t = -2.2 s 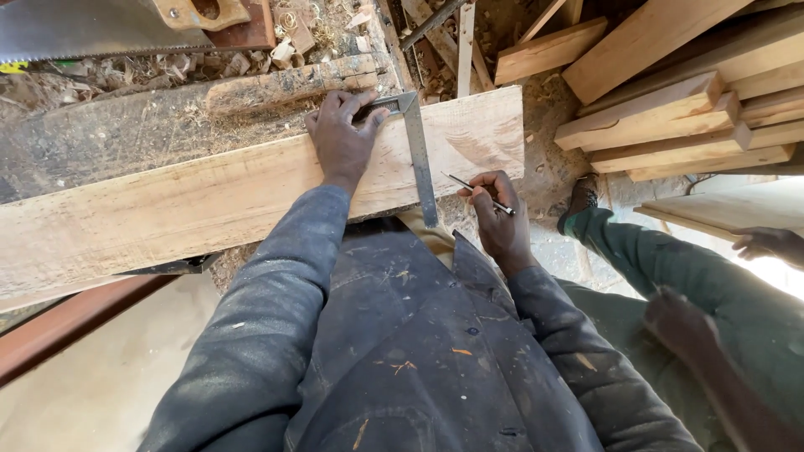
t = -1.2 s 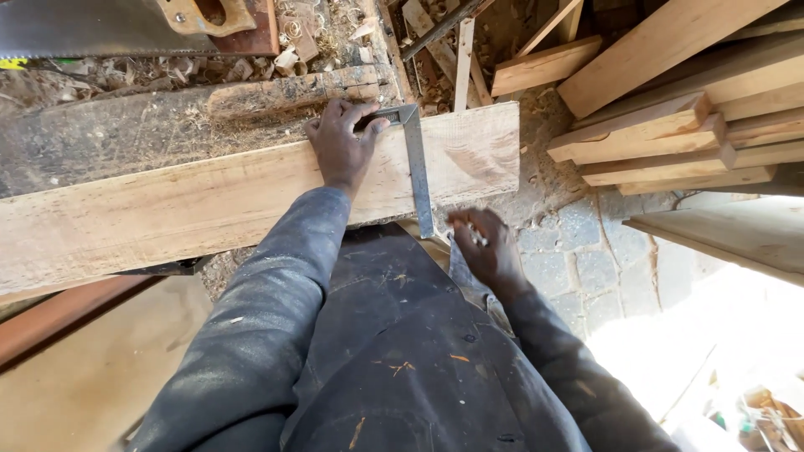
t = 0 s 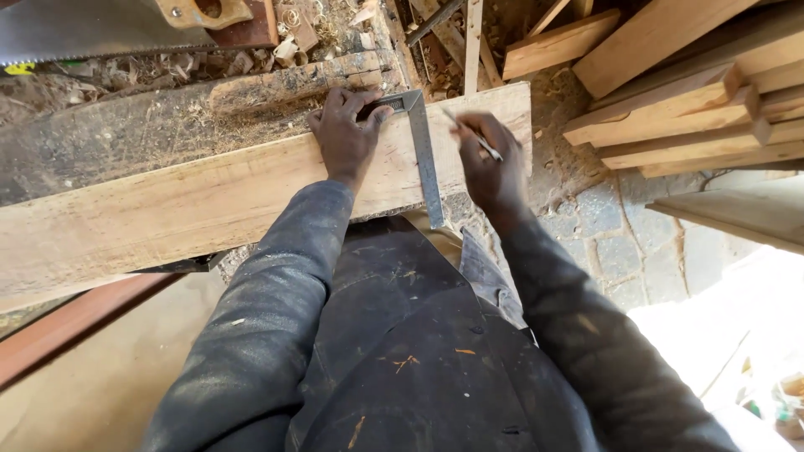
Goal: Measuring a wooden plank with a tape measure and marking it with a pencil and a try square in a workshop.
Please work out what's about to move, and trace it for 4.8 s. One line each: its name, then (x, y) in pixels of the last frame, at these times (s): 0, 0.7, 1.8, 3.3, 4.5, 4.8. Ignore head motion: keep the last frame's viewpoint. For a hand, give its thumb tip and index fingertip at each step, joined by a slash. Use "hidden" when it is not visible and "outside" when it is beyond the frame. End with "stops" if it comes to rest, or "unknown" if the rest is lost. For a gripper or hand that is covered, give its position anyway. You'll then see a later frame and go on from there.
metal try square: (421, 138) (420, 136) (396, 166) (465, 256) (479, 215) (481, 214)
dark pencil: (472, 134) (475, 161) (567, 253) hidden (528, 251) (525, 242)
left hand: (390, 107)/(378, 93) (387, 108)/(375, 94) (352, 164)/(342, 153) (451, 251)/(446, 244) (468, 222)/(460, 219) (470, 222)/(461, 219)
right hand: (459, 136)/(452, 131) (452, 159)/(455, 154) (557, 236)/(543, 223) (584, 291)/(566, 279) (550, 269)/(537, 256) (541, 258)/(529, 242)

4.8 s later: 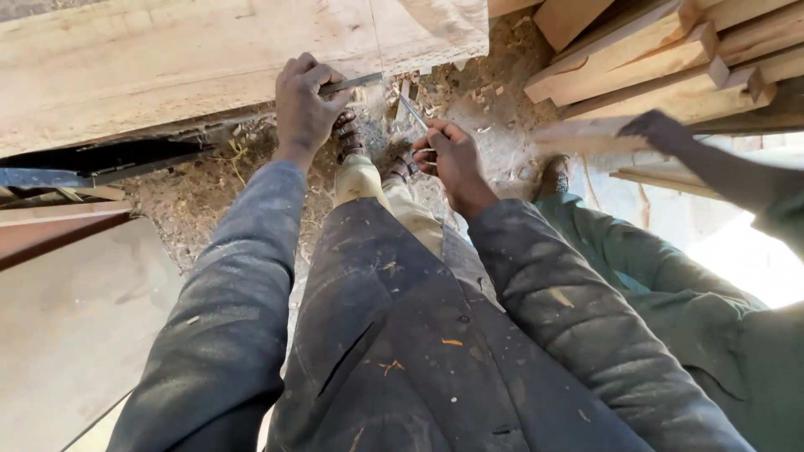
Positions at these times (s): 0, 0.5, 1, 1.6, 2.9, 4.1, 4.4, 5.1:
long pale wooden plank: (201, 56) (201, 56) (201, 56) (201, 56) (201, 56) (165, 78) stops
metal try square: (364, 80) (364, 80) (363, 82) (362, 79) (349, 68) outside outside outside
dark pencil: (416, 117) (407, 108) (411, 115) (416, 109) (424, 87) outside outside outside
left hand: (354, 93)/(340, 84) (354, 90)/(340, 81) (354, 91)/(340, 86) (356, 92)/(340, 87) (339, 77)/(327, 77) outside outside outside
right hand: (431, 132)/(425, 121) (422, 124)/(417, 114) (430, 143)/(421, 129) (438, 132)/(424, 122) (442, 109)/(436, 103) outside outside outside

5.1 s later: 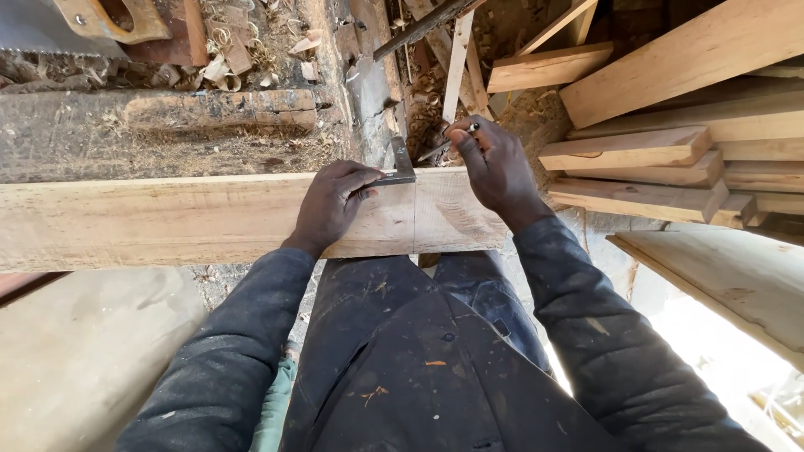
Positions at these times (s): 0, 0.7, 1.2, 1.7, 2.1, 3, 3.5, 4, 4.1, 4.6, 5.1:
long pale wooden plank: (239, 218) (239, 218) (239, 218) (239, 218) (239, 218) (239, 218) (239, 218) (239, 218) (239, 218) (239, 218) (200, 192)
metal try square: (403, 169) (401, 172) (400, 170) (404, 171) (404, 179) (322, 268) (368, 305) (359, 374) (350, 406) (240, 438) (118, 344)
dark pencil: (446, 146) (456, 133) (459, 125) (453, 128) (454, 143) (539, 411) (582, 436) (558, 406) (541, 401) (522, 311) (531, 260)
left hand: (377, 192)/(382, 177) (376, 192)/(378, 178) (376, 189)/(380, 176) (379, 190)/(383, 178) (375, 195)/(381, 179) (308, 281)/(310, 271) (355, 351)/(358, 329) (374, 418)/(352, 397) (367, 442)/(344, 425) (258, 446)/outside (137, 340)/(151, 325)
right hand: (455, 130)/(448, 137) (463, 108)/(451, 125) (465, 98)/(452, 120) (463, 111)/(453, 124) (466, 123)/(454, 133) (577, 426)/(550, 409) (617, 449)/(587, 427) (562, 408)/(557, 404) (557, 408)/(549, 401) (511, 314)/(527, 297) (515, 180)/(520, 183)

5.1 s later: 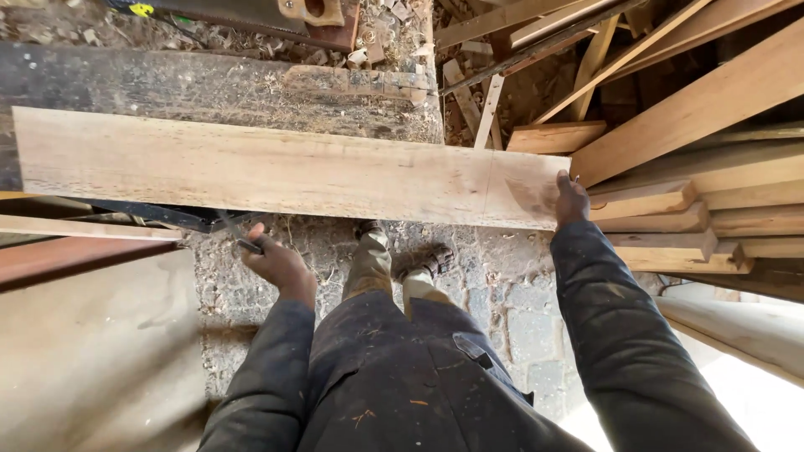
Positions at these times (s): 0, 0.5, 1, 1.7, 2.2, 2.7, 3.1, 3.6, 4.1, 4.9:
long pale wooden plank: (289, 171) (294, 181) (310, 173) (293, 176) (289, 167) (287, 172) (304, 167) (318, 165) (325, 169) (370, 152)
metal try square: (241, 239) (284, 233) (279, 211) (266, 180) (255, 156) (302, 201) (277, 150) (528, 201) (536, 197) (542, 192)
dark pencil: (604, 191) (612, 134) (621, 74) (629, 144) (628, 199) (609, 219) (619, 211) (617, 212) (616, 212) (637, 206)
left hand: (259, 237)/(269, 231) (288, 214)/(287, 216) (282, 188)/(289, 192) (256, 160)/(255, 201) (296, 146)/(263, 175) (296, 155)/(287, 175) (311, 147)/(281, 148) (508, 221)/(512, 202) (520, 218)/(532, 204) (533, 204)/(532, 195)
right hand: (561, 175)/(561, 185) (566, 145)/(564, 169) (622, 101)/(610, 116) (631, 166)/(601, 177) (626, 223)/(596, 224) (586, 215)/(587, 209) (591, 210)/(594, 199) (590, 215)/(594, 203) (590, 218)/(595, 204) (644, 198)/(638, 194)

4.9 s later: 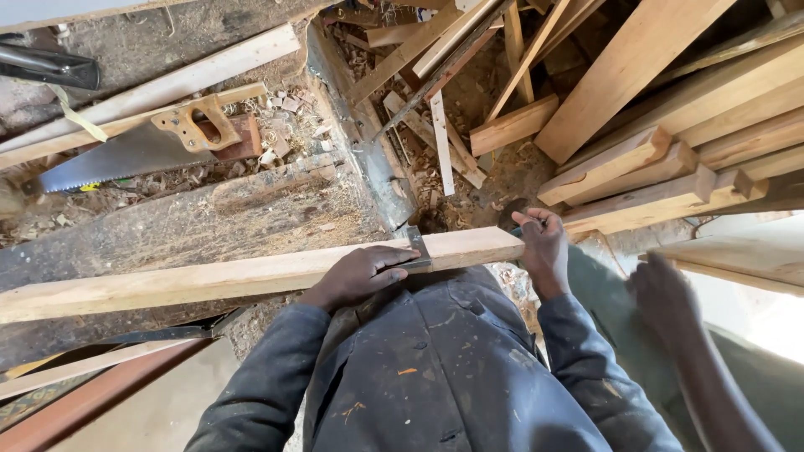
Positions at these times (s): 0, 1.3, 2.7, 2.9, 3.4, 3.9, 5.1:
metal try square: (420, 252) (414, 241) (416, 236) stops
dark pencil: (525, 227) (441, 208) (445, 204) (447, 182) (449, 201) (426, 203) (445, 209)
left hand: (408, 270)/(417, 253) (403, 258)/(416, 243) stops
right hand: (524, 221)/(526, 213) (444, 197)/(443, 207) (443, 172)/(444, 200) (446, 163)/(445, 189) (446, 171)/(445, 197) (431, 191)/(435, 210) (447, 182)/(451, 213)

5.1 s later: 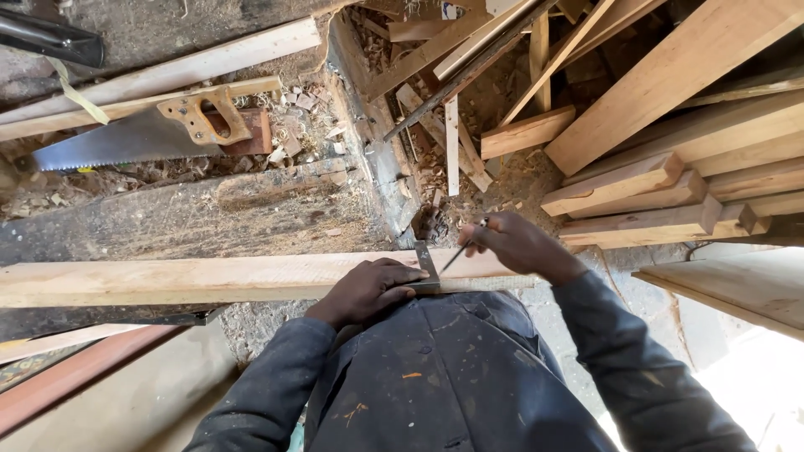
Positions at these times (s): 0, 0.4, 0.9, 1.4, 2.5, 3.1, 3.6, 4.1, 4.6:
long pale wooden plank: (251, 277) (251, 277) (251, 277) (251, 277) (251, 277) (230, 287) (255, 284) (262, 281) (252, 261)
metal try square: (428, 270) (429, 271) (429, 272) (427, 275) (430, 282) (312, 278) (156, 205) (98, 188) (119, 194)
dark pencil: (461, 249) (440, 225) (468, 230) (457, 246) (516, 259) (551, 280) (543, 288) (538, 274) (524, 223)
left hand: (414, 288)/(426, 272) (414, 289)/(426, 273) (416, 288)/(429, 272) (416, 292)/(428, 275) (416, 293)/(425, 275) (314, 275)/(315, 249) (181, 215)/(150, 195) (103, 218)/(41, 178) (202, 281)/(193, 282)
right hand: (466, 224)/(466, 251) (446, 216)/(451, 231) (472, 209)/(469, 234) (458, 230)/(462, 251) (532, 247)/(514, 252) (548, 283)/(535, 272) (541, 297)/(528, 287) (531, 298)/(528, 281) (514, 257)/(521, 248)

